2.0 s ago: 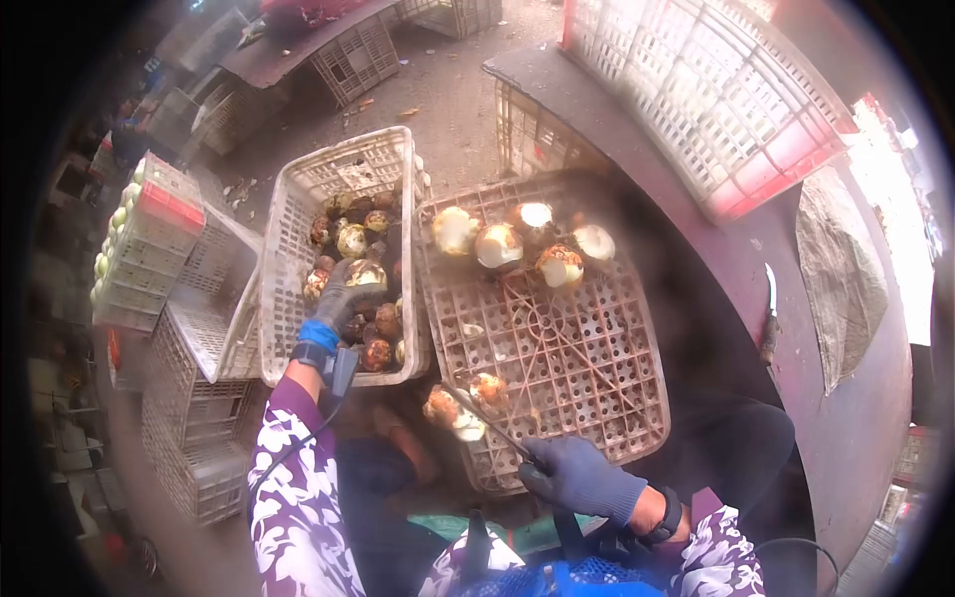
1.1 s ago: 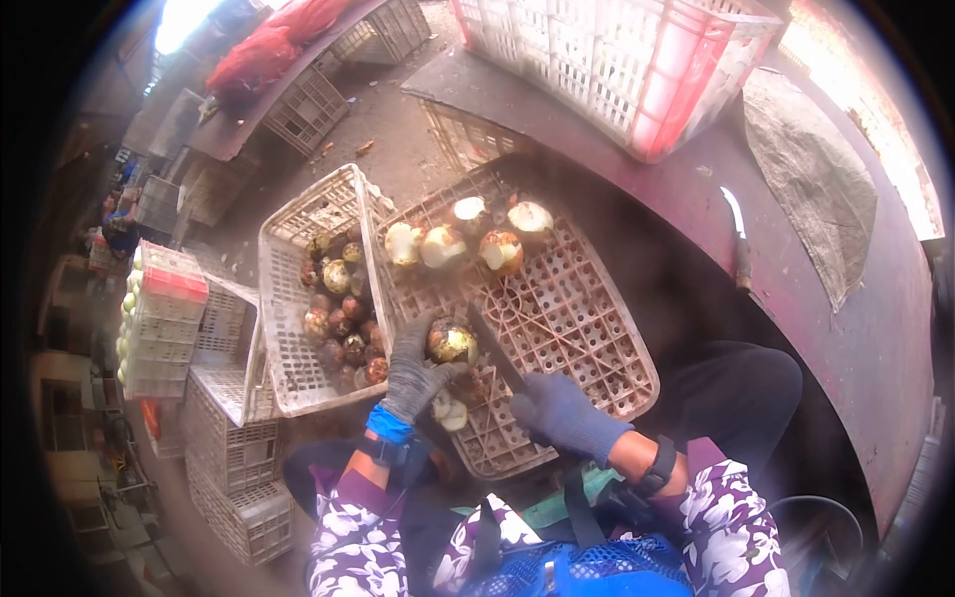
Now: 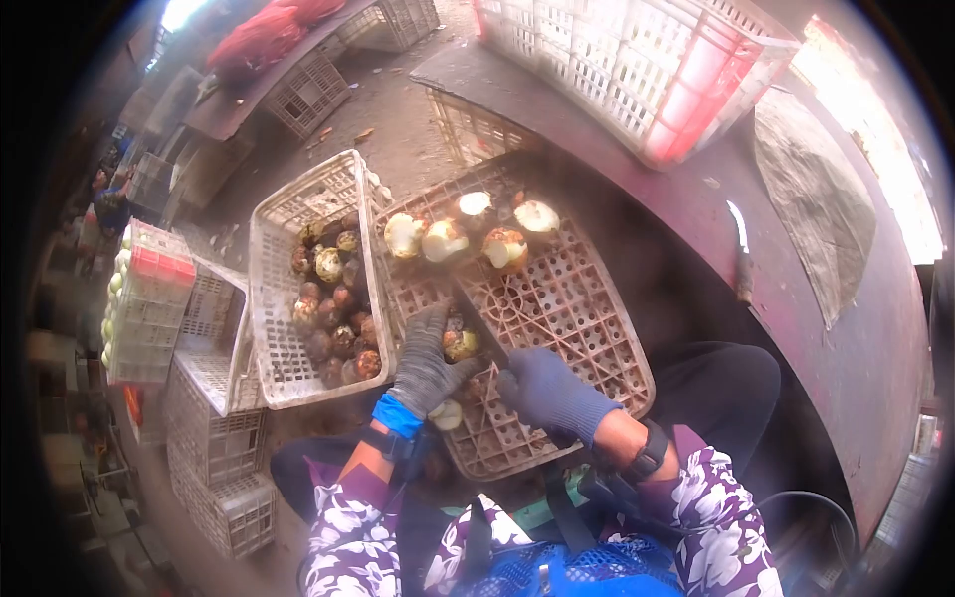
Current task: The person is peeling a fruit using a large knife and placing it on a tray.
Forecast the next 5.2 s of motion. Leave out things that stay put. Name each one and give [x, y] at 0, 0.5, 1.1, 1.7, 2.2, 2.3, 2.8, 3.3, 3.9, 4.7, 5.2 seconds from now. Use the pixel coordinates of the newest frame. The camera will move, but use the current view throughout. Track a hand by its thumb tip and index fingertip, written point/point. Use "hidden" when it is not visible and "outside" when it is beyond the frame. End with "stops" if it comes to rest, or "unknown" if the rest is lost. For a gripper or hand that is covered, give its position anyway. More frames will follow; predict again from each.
large cleaver knife: [482, 331] [464, 326] [458, 332] [467, 323] [460, 332] [462, 327] [449, 328] [445, 343] [446, 335] [458, 314] [456, 328]
yellow-green mottled fruit: [457, 342] [456, 350] [445, 357] [387, 344] [422, 345] [418, 346] [426, 350] [430, 346] [432, 349] [435, 343] [438, 342]
left hand: [480, 364]/[450, 303] [468, 370]/[438, 311] [461, 378]/[421, 315] [408, 367]/[373, 316] [444, 376]/[406, 317] [440, 376]/[404, 320] [444, 374]/[407, 320] [452, 370]/[418, 317] [451, 360]/[415, 315] [459, 367]/[425, 318] [464, 353]/[427, 319]
right hand: [500, 381]/[513, 382] [479, 371]/[488, 367] [480, 373]/[488, 368] [475, 372]/[490, 365] [481, 382]/[485, 374] [485, 383]/[487, 377] [472, 390]/[486, 384] [474, 395]/[487, 392] [464, 386]/[475, 383] [485, 364]/[482, 376] [479, 385]/[488, 382]

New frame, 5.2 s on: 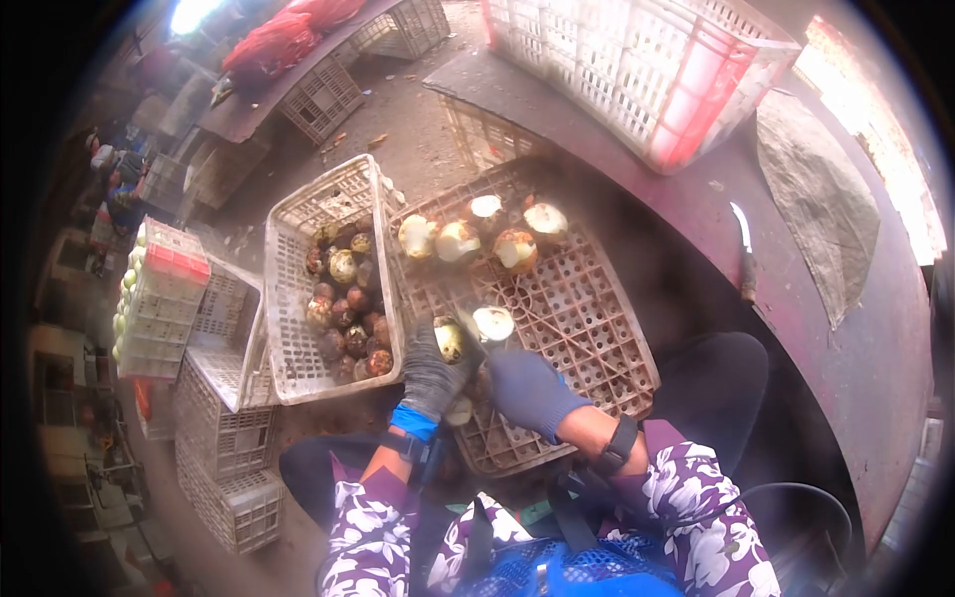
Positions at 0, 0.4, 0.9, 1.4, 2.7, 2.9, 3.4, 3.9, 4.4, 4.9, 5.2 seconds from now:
large cleaver knife: [467, 324] [466, 323] [466, 323] [463, 319] [542, 295] [558, 288] [502, 344] [443, 407] [466, 376] [479, 364] [477, 372]
yellow-green mottled fruit: [449, 340] [455, 350] [426, 346] [382, 344] [392, 315] [395, 298] [426, 279] stops
left hand: [474, 349]/[439, 315] [477, 361]/[437, 320] [449, 371]/[410, 316] [357, 371]/[373, 313] [388, 313]/[385, 298] [417, 289]/[393, 281] [428, 288]/[400, 253] [325, 303]/[321, 292] [384, 360]/[379, 352] [391, 357]/[377, 341] [392, 360]/[382, 337]
right hand: [489, 379]/[497, 377] [489, 373]/[492, 370] [488, 367]/[498, 366] [484, 376]/[488, 371] [539, 357]/[534, 365] [554, 347]/[549, 356] [524, 395]/[536, 390] [478, 446]/[484, 445] [489, 423]/[489, 405] [493, 411]/[496, 389] [494, 413]/[505, 400]

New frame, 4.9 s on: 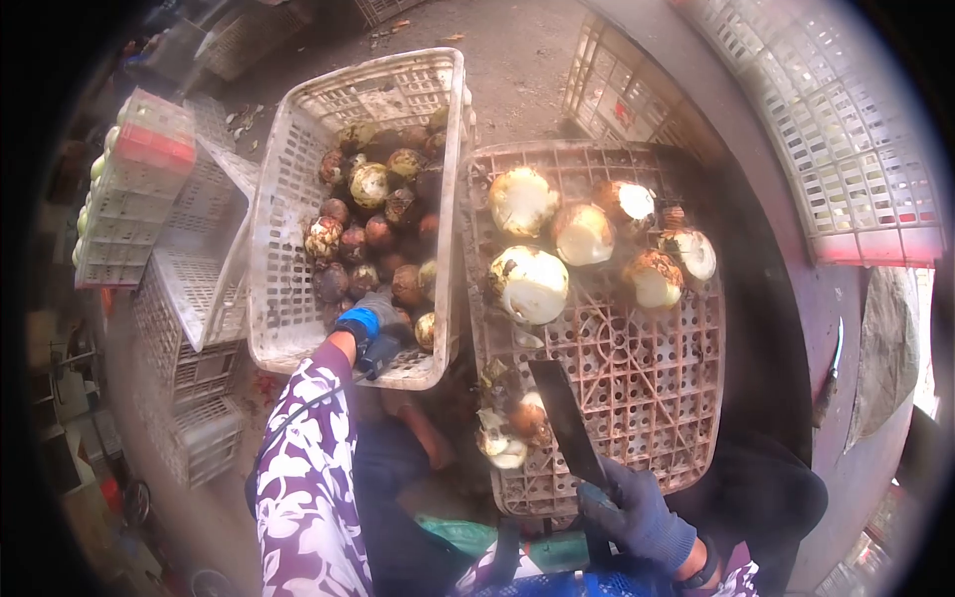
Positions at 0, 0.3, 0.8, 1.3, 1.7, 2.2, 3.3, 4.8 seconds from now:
large cleaver knife: [569, 425] [560, 430] [531, 464] [616, 467] [609, 449] [627, 454] [618, 458] [577, 419]
red-brown mottled fruit: [391, 324] [393, 320] [393, 292] [527, 397] [543, 406] [530, 408] [543, 405] [529, 436]
left hand: [409, 325]/[391, 293] [408, 324]/[397, 287] [399, 298]/[388, 275] [554, 423]/[528, 362] [541, 446]/[555, 371] [541, 456]/[529, 370] [554, 447]/[541, 377] [546, 489]/[527, 395]
right hand: [581, 500]/[583, 464] [575, 494]/[586, 475] [563, 520]/[566, 499] [612, 531]/[604, 512] [599, 510]/[592, 501] [620, 521]/[616, 506] [617, 519]/[615, 507] [580, 470]/[581, 455]

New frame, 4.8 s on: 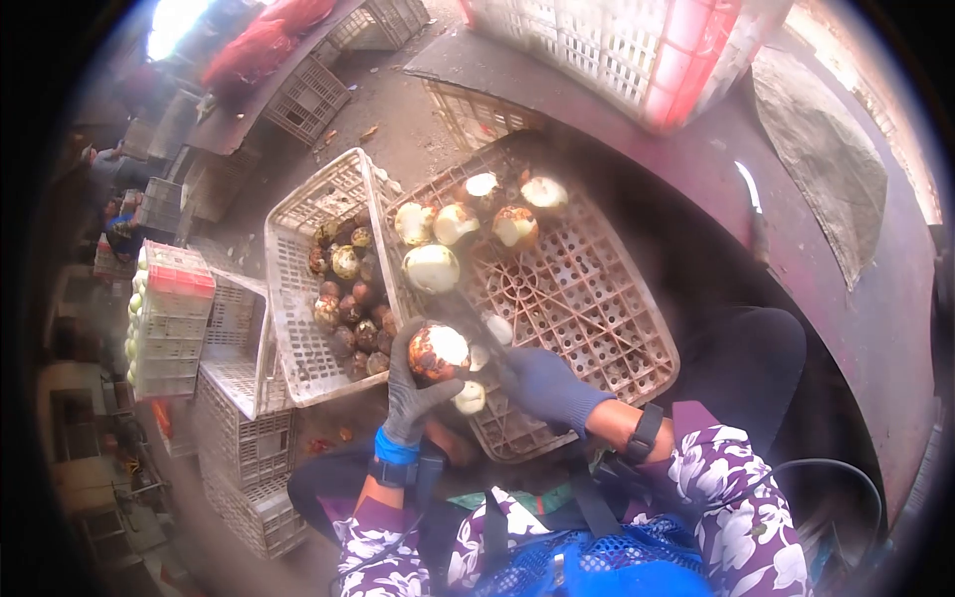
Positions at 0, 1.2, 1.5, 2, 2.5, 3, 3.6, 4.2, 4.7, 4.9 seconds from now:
red-brown mottled fruit: [439, 352] [453, 338] [452, 336] [452, 337] [456, 343] [471, 350] [419, 357] [451, 332] [442, 348] [436, 349]
left hand: [462, 388]/[422, 321] [475, 359]/[441, 316] [477, 357]/[443, 315] [476, 357]/[436, 314] [486, 362]/[437, 318] [485, 367]/[453, 316] [451, 367]/[406, 336] [467, 347]/[422, 316] [460, 366]/[427, 313] [457, 372]/[420, 322]
right hand: [500, 377]/[509, 372] [521, 399]/[532, 389] [522, 399]/[533, 387] [498, 384]/[508, 376] [499, 386]/[503, 382] [497, 379]/[502, 375] [494, 374]/[503, 373] [495, 387]/[496, 395] [495, 395]/[508, 383] [496, 392]/[507, 388]

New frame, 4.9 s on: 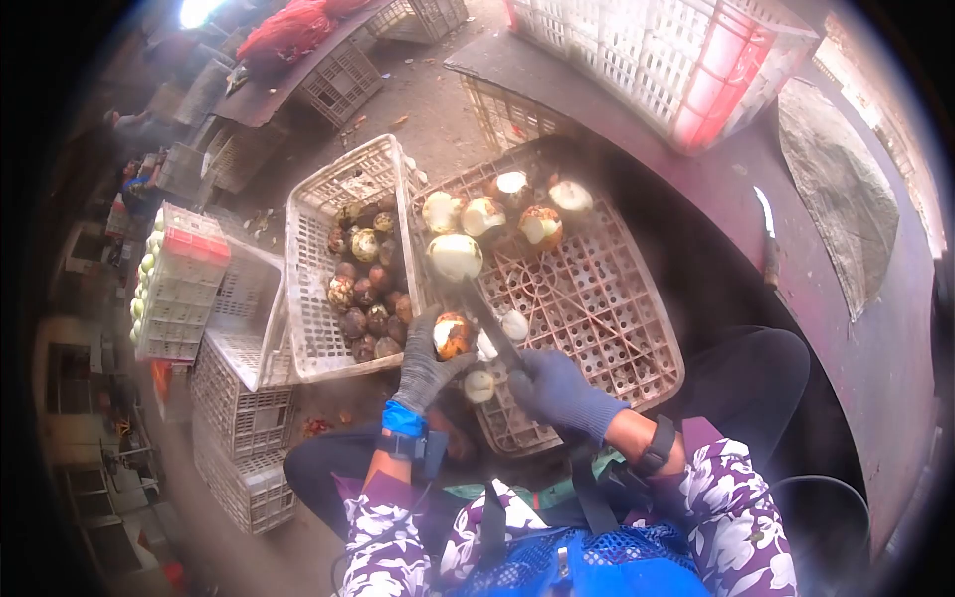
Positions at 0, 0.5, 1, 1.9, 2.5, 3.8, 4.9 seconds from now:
large cleaver knife: [491, 325] [492, 332] [493, 335] [483, 329] [473, 327] [460, 292] [498, 278]
red-brown mottled fruit: [452, 336] [455, 339] [457, 339] [463, 342] [458, 346] [405, 348] [445, 334]
left hand: [471, 360]/[440, 308] [476, 364]/[440, 317] [478, 362]/[440, 315] [486, 366]/[449, 316] [476, 361]/[442, 313] [411, 382]/[399, 309] [471, 367]/[442, 292]
right hand: [510, 380]/[520, 379] [507, 387]/[521, 382] [511, 385]/[520, 384] [500, 369]/[507, 379] [495, 378]/[498, 371] [486, 356]/[477, 363] [506, 330]/[498, 347]

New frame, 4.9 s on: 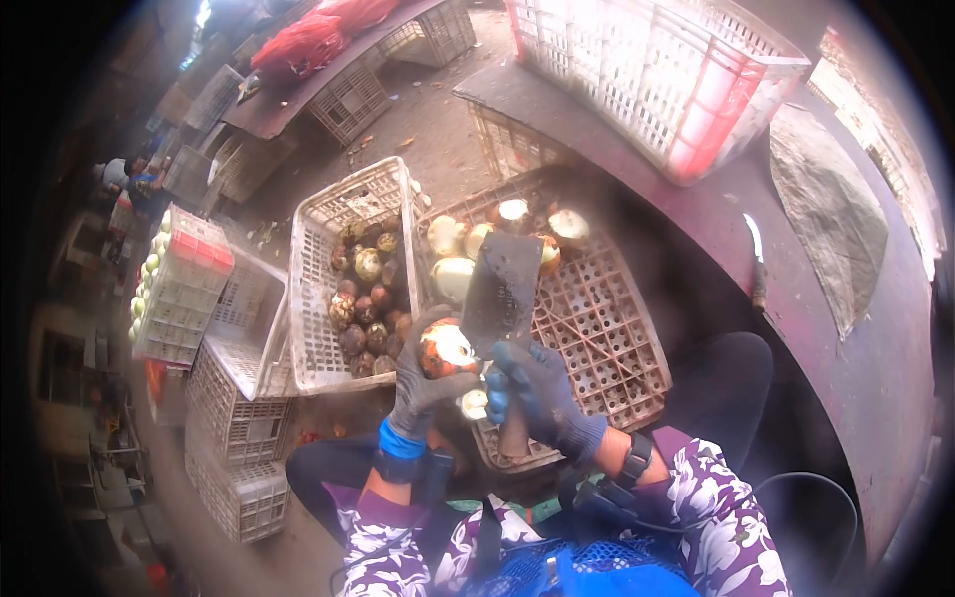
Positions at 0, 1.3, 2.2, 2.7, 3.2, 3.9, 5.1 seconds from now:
large cleaver knife: [500, 298] [459, 350] [613, 273] [641, 262] [595, 275] [533, 284] [559, 300]
red-brown mottled fruit: [448, 351] [407, 333] [468, 331] [511, 284] stops
left hand: [473, 381]/[447, 310] [410, 353]/[410, 310] [495, 335]/[470, 307] [518, 307]/[495, 260] [509, 378]/[506, 352] [408, 315]/[402, 305] [415, 311]/[412, 312]
right hand: [506, 347]/[498, 363] [504, 415]/[504, 402] [602, 338]/[591, 339] [628, 323]/[615, 332] [585, 333]/[581, 338] [535, 339]/[540, 344] [559, 350]/[557, 353]

